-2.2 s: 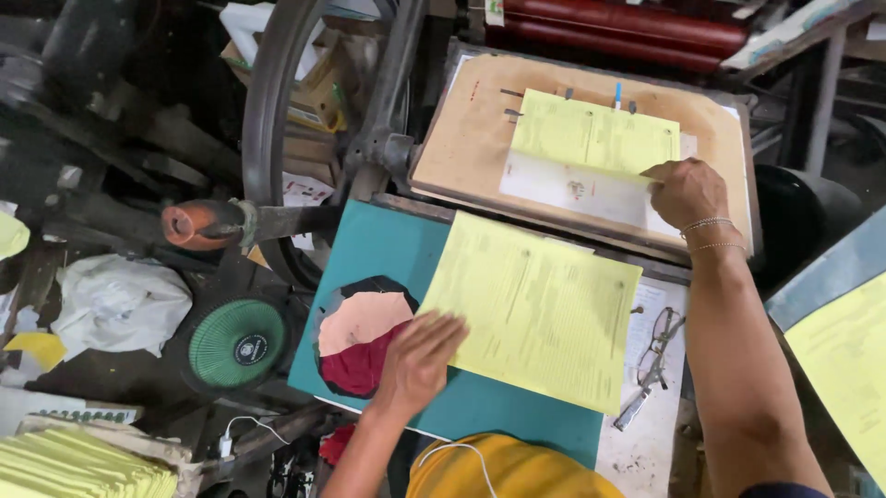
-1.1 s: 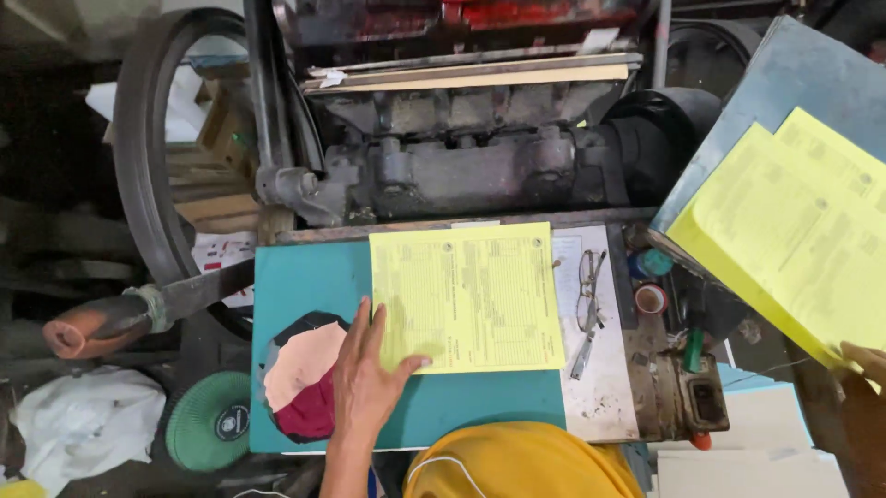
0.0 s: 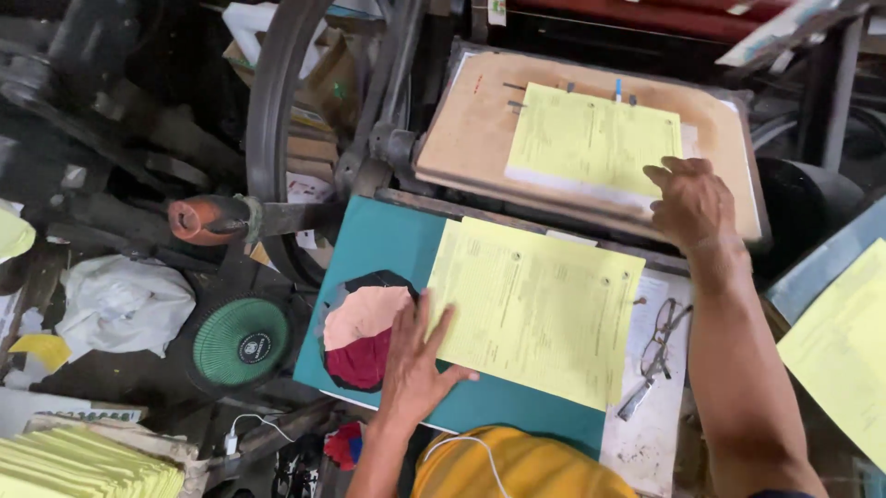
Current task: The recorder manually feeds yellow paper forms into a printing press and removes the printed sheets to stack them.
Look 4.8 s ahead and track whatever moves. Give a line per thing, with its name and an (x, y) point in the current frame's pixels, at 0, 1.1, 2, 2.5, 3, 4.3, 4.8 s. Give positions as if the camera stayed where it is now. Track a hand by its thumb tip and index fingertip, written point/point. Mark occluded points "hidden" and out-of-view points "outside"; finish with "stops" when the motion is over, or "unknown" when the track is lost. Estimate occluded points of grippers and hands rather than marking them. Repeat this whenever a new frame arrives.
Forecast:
yellow paper form: (532, 307) (556, 305) hidden hidden hidden hidden hidden
yellow paper form: (595, 141) hidden (534, 308) (534, 308) (534, 308) hidden hidden
yellow paper form: (844, 346) (842, 309) (553, 300) stops
left hand: (472, 373)/(457, 313) (550, 262)/(548, 218) (483, 378)/(459, 306) (485, 368)/(466, 301) (507, 291)/(499, 255) (486, 370)/(466, 300) (492, 356)/(471, 285)
right hand: (660, 202)/(648, 172) (849, 446)/(867, 419) (650, 223)/(658, 188) outside unknown

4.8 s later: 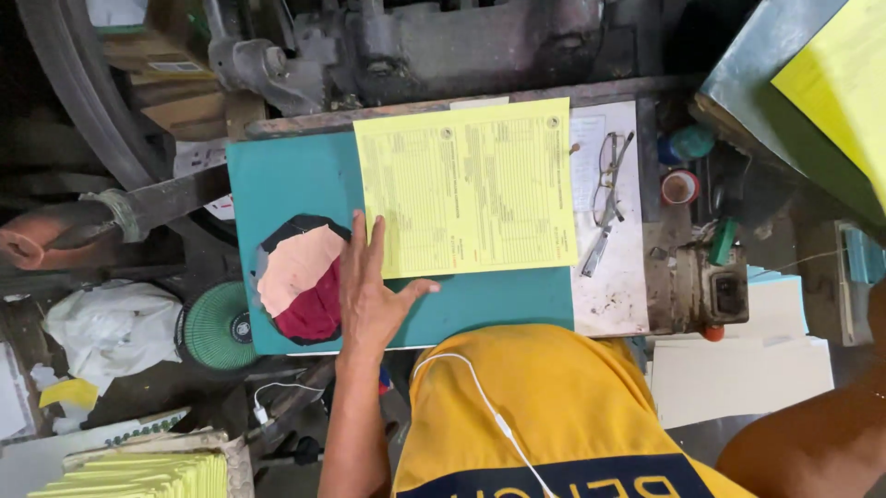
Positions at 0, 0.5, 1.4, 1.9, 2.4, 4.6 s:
yellow paper form: hidden (828, 77) (828, 77) outside hidden (460, 201)
yellow paper form: hidden hidden hidden hidden outside (752, 51)
left hand: (434, 282)/(377, 219) (458, 89)/(452, 26) (430, 307)/(364, 240) (440, 298)/(383, 240) (461, 184)/(433, 142) (483, 96)/(451, 30)

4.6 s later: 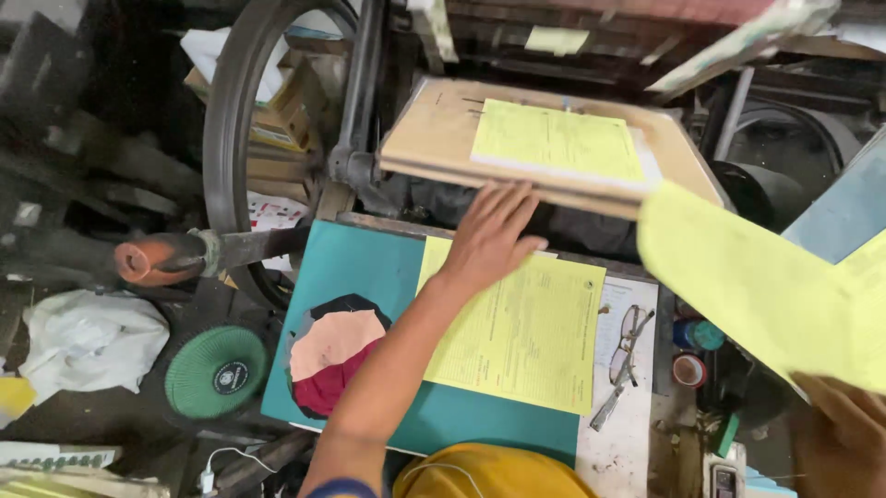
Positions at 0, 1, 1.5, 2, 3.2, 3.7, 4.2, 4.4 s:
yellow paper form: (755, 290) (503, 320) stops
yellow paper form: (867, 263) (867, 263) (805, 279) (754, 293) hidden hidden (552, 142) (535, 160)
yellow paper form: hidden hidden hidden (864, 329) (864, 329) (793, 299) (759, 285) (620, 209)
left hand: (539, 245)/(530, 192) (443, 409)/(419, 335) (436, 381)/(408, 321) (545, 259)/(542, 208) (448, 392)/(423, 334) (446, 380)/(415, 314) (537, 236)/(524, 183) (505, 228)/(502, 195)
right hand: (804, 381)/(785, 373) (697, 321)/(725, 301) unknown

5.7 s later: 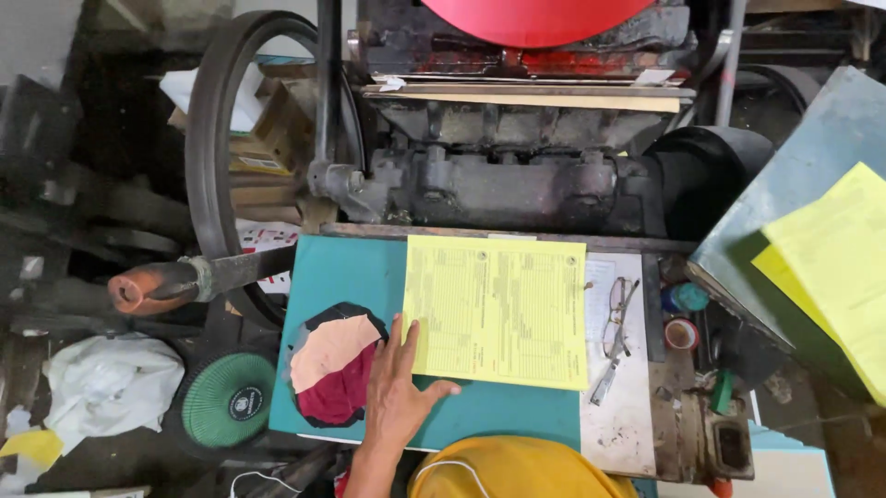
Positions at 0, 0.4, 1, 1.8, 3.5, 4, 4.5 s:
yellow paper form: hidden (539, 115) (505, 265) (501, 322) hidden hidden hidden
yellow paper form: hidden (773, 261) (532, 149) hidden (498, 313) stops
yellow paper form: hidden (811, 234) (811, 234) (857, 297) (523, 121) stops
yellow paper form: hidden hidden hidden hidden (794, 278) (767, 262) (748, 250)
left hand: (456, 384)/(410, 321) (511, 268)/(497, 230) (443, 320)/(451, 296) (460, 398)/(433, 333) (460, 408)/(428, 333) (451, 382)/(413, 323) (519, 246)/(511, 214)

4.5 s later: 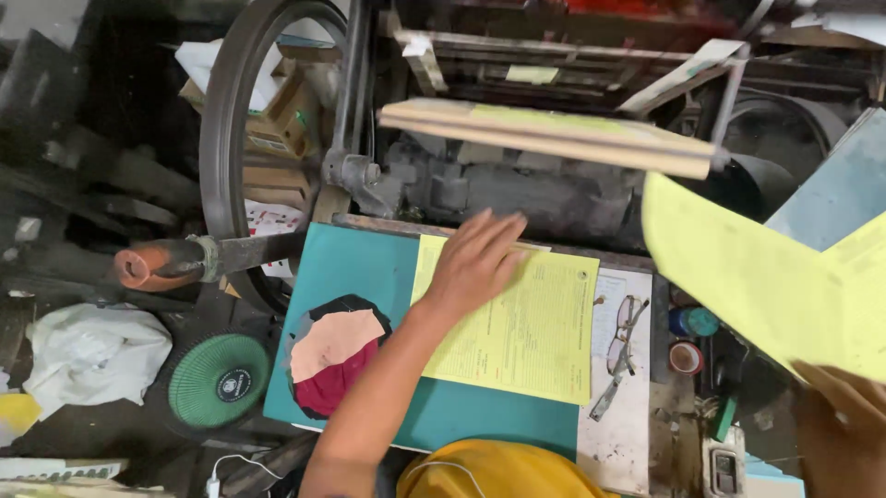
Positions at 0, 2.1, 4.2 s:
yellow paper form: (755, 284) (552, 124) (552, 124)
yellow paper form: (861, 249) (778, 291) (536, 132)
yellow paper form: hidden (870, 257) (702, 242)
left hand: (523, 253)/(519, 220) (516, 269)/(509, 228) (538, 226)/(524, 169)
right hand: (802, 398)/(801, 391) (801, 393)/(799, 381) (781, 342)/(768, 333)

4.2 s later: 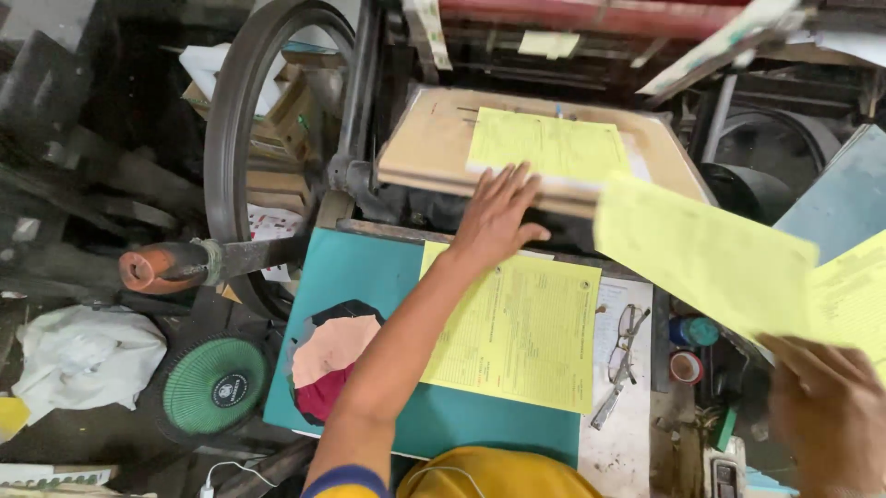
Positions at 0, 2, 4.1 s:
yellow paper form: (706, 256) (553, 150) (553, 150)
yellow paper form: (853, 297) (761, 297) (556, 157)
left hand: (546, 236)/(534, 180) (525, 263)/(517, 221) (541, 259)/(532, 213)
right hand: (784, 355)/(771, 347) (784, 400)/(786, 400) unknown

